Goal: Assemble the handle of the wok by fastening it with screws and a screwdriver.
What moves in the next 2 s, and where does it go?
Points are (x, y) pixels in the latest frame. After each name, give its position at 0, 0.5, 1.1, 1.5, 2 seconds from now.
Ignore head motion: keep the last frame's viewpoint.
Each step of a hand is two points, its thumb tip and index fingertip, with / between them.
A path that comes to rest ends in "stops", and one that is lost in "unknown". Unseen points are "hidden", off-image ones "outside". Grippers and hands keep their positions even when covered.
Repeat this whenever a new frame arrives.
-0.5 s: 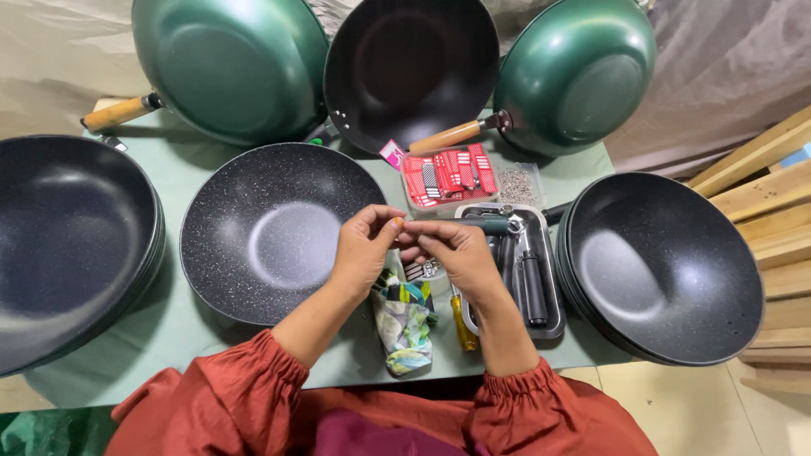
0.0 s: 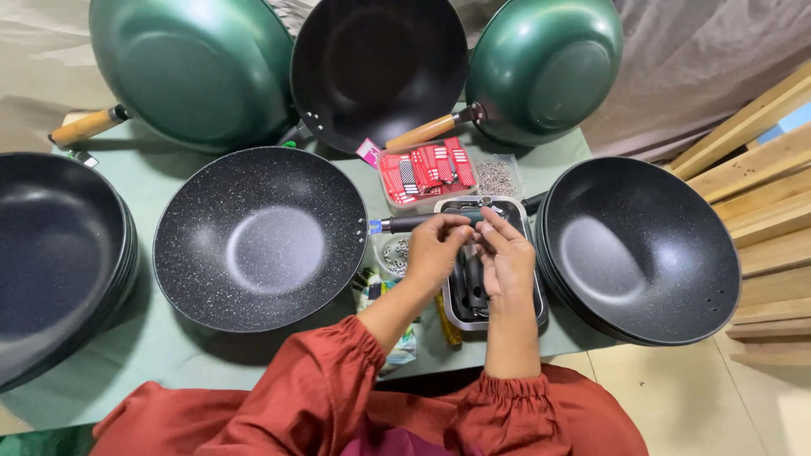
metal hanging-ring screw of the wok handle: (488, 213) (504, 220) (513, 224) (520, 225) (520, 226)
left hand: (469, 229)/(470, 219) (485, 236)/(488, 233) (492, 233)/(492, 227) (494, 223)/(491, 225) (495, 223)/(489, 224)
right hand: (481, 227)/(484, 211) (499, 233)/(503, 229) (491, 236)/(503, 226) (485, 235)/(494, 230) (489, 235)/(507, 220)

